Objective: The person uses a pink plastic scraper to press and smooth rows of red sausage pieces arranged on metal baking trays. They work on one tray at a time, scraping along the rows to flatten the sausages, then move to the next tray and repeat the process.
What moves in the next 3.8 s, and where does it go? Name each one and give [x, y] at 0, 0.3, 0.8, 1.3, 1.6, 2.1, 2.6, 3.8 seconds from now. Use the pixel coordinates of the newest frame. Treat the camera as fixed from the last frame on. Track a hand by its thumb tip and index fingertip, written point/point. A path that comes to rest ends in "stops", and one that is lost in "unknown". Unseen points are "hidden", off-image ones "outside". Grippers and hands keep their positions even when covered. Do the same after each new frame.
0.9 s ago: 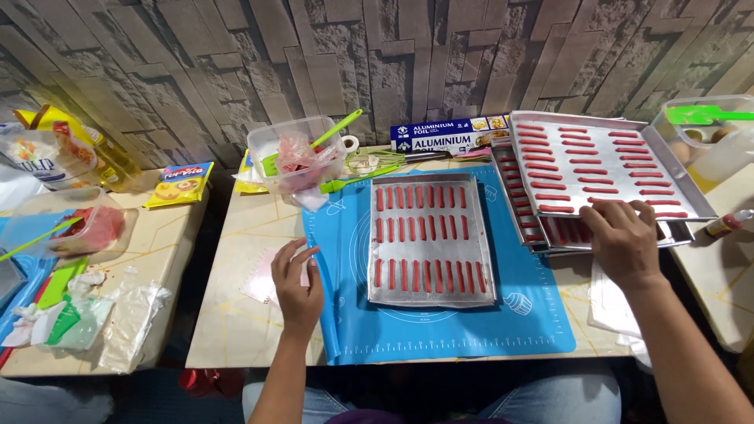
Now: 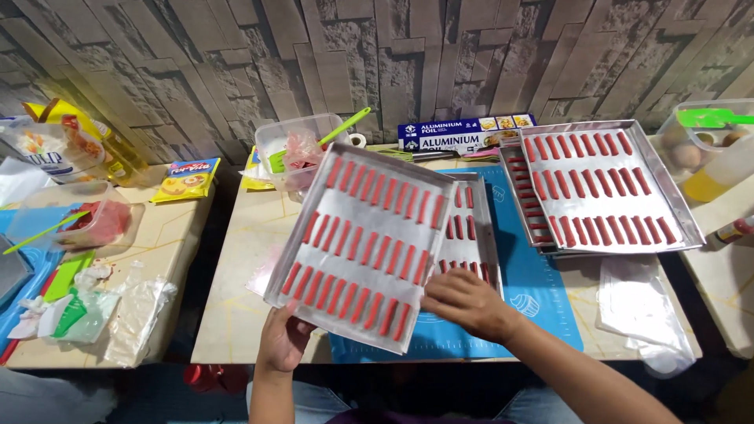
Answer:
metal baking tray of red sausage pieces: [365, 245] [321, 247] [322, 255] [340, 254] [340, 255] [344, 255] [328, 257] [328, 257]
metal baking tray of red sausage pieces: [469, 233] [432, 236] [446, 246] [459, 250] [457, 249] [463, 247] stops
metal baking tray of red sausage pieces: [603, 188] [603, 188] [603, 188] [603, 188] [603, 188] [603, 188] [602, 188] [410, 249]
left hand: [291, 300]/[302, 280] [273, 318]/[277, 297] [284, 324]/[283, 303] [303, 318]/[303, 300] [308, 319]/[304, 312] [283, 315]/[268, 332] [296, 302]/[292, 292] [352, 295]/[348, 276]
right hand: [428, 310]/[419, 301] [495, 275]/[489, 260] [517, 284]/[510, 271] [534, 290]/[529, 275] [528, 288]/[523, 275] [564, 277]/[566, 267] [583, 252]/[591, 246] [382, 323]/[374, 316]

